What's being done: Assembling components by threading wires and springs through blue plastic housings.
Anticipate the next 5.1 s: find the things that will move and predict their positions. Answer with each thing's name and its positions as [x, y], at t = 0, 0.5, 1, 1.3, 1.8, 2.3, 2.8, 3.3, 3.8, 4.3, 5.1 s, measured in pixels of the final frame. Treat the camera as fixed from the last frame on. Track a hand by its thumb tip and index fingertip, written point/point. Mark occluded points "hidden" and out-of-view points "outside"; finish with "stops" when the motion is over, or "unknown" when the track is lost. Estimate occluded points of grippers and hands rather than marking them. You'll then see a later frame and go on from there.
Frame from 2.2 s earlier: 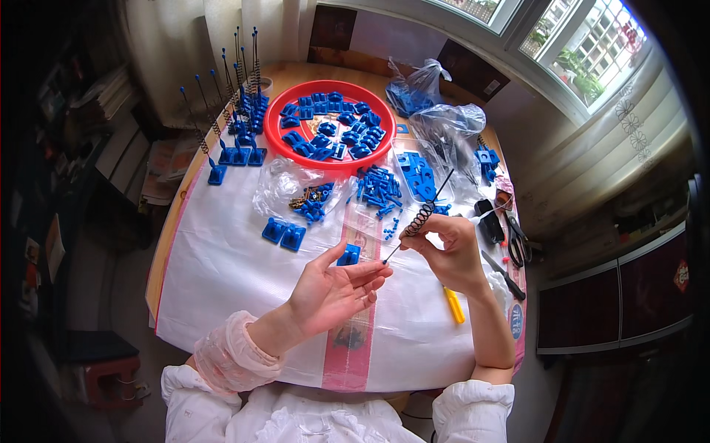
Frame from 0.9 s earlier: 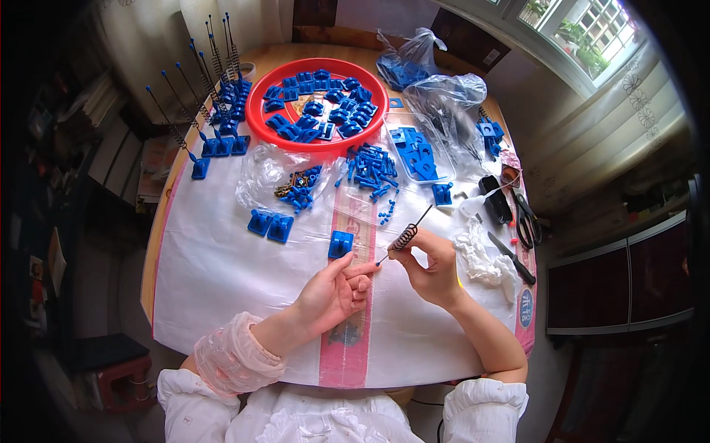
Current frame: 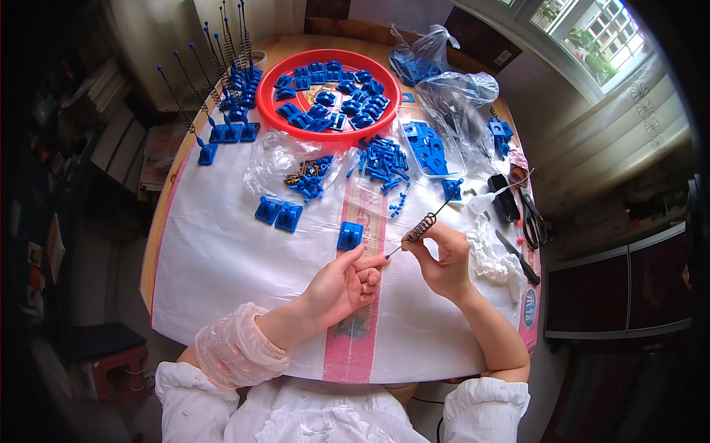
small white tissue wad: [514, 279] [514, 279] [514, 279] [514, 279] [514, 279] [514, 279] [514, 279] [514, 279] [513, 278] [513, 277] [541, 245]
left hand: [360, 244]/[390, 261] [361, 244]/[390, 261] [373, 255]/[390, 265] [374, 248]/[375, 241] [405, 243]/[415, 219] [400, 242]/[406, 221] [404, 241]/[410, 220] stops
right hand: [406, 243]/[408, 239] [406, 243]/[408, 239] [413, 237]/[413, 234] [404, 243]/[404, 238] [402, 241]/[402, 236] [401, 242]/[403, 236] [401, 241]/[405, 237] [400, 243]/[403, 235] [460, 240]/[463, 220] [512, 256]/[517, 249] [530, 249]/[533, 239]

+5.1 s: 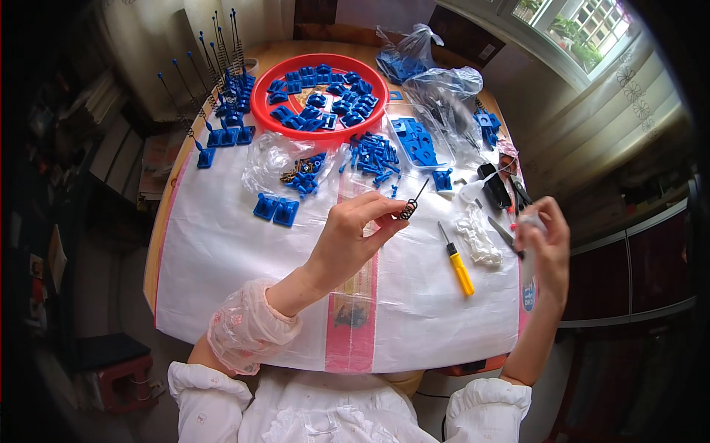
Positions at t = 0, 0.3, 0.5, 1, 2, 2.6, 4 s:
small white tissue wad: [531, 225] [427, 237] [421, 251] [416, 245] stops
right hand: [523, 232]/[525, 221] [419, 242]/[424, 232] [410, 249]/[416, 240] [408, 242]/[412, 232] [410, 246]/[412, 240] stops

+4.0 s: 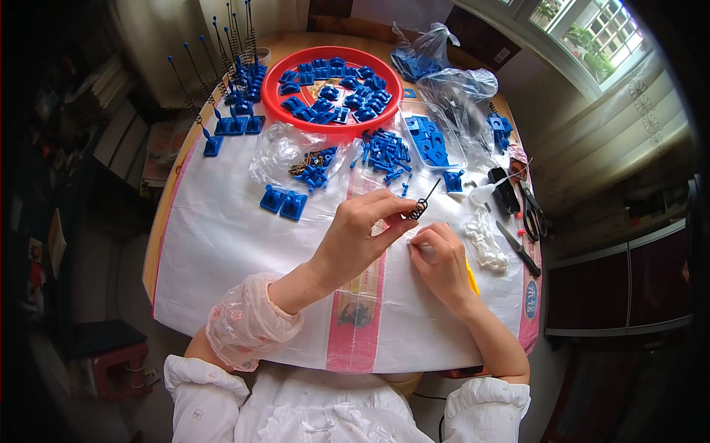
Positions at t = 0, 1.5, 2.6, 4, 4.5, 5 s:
small white tissue wad: [422, 247] [415, 252] [416, 249] [416, 247] [455, 229] [530, 284]
right hand: [416, 246]/[418, 242] [404, 251]/[406, 243] [402, 249]/[408, 243] [402, 248]/[408, 245] [445, 226]/[450, 223] [518, 277]/[520, 273]

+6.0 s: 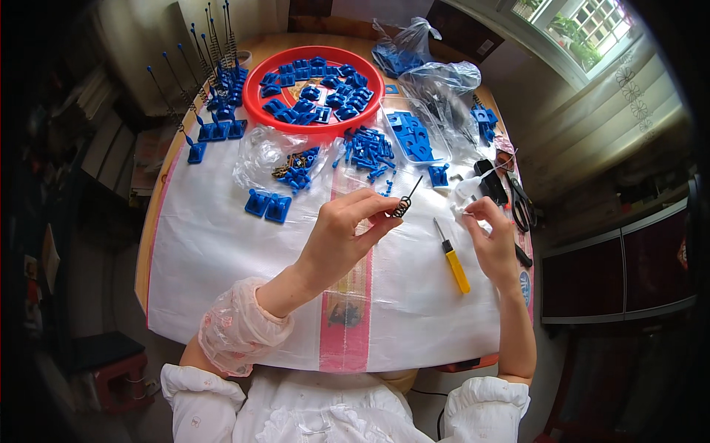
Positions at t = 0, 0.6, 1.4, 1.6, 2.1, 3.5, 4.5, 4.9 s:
larger crumpled white tissue: [470, 219] [415, 262] [411, 260] [427, 239] [417, 246] [401, 248] stops
right hand: [464, 218]/[466, 216] [405, 267]/[408, 261] [402, 257]/[402, 252] [408, 261]/[401, 249] [402, 253]/[405, 243] [389, 248]/[393, 239] [386, 247]/[390, 236] [386, 246]/[389, 235]

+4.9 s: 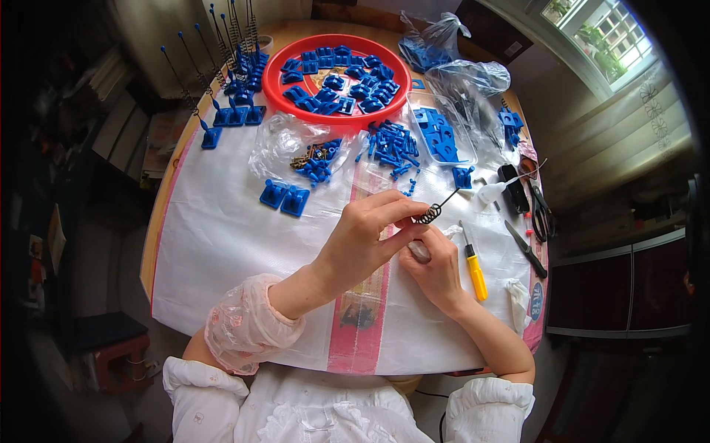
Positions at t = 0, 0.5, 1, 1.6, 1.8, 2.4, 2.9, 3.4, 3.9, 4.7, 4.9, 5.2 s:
larger crumpled white tissue: [420, 250] [421, 251] [423, 251] [441, 233] [447, 226] [447, 227] [446, 227] [446, 227] [446, 228] [446, 228] [449, 249] [470, 234]
right hand: [404, 247]/[408, 236] [405, 247]/[409, 237] [407, 247]/[412, 237] [413, 234]/[405, 219] [413, 238]/[404, 223] [411, 241]/[402, 226] [410, 244]/[402, 229] [411, 245]/[402, 231] [410, 246]/[404, 230] [411, 248]/[408, 240] [425, 238]/[427, 234] [456, 224]/[462, 215]

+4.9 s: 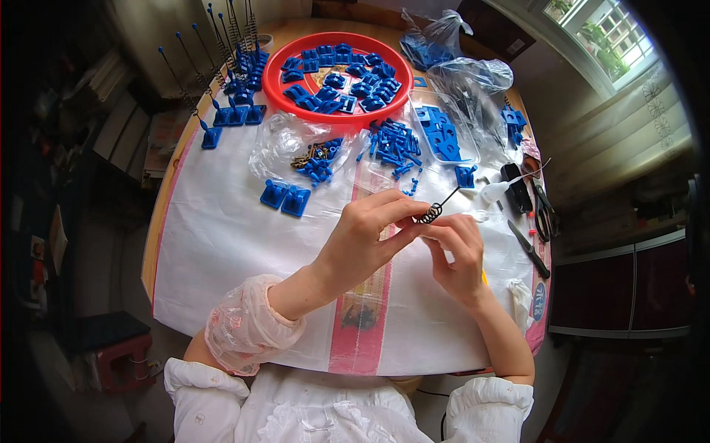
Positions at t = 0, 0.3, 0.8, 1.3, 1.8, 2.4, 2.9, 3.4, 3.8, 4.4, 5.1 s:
larger crumpled white tissue: [451, 249] [472, 234] [440, 238] [439, 269] [437, 264] [438, 262] [436, 263] [430, 262] stops
right hand: [427, 238]/[428, 234] [458, 224]/[464, 215] [460, 211]/[456, 205] [421, 243]/[424, 237] [427, 240]/[422, 234] [429, 238]/[427, 231] [417, 249]/[418, 240] [408, 251]/[412, 245] [408, 247]/[407, 239] stops

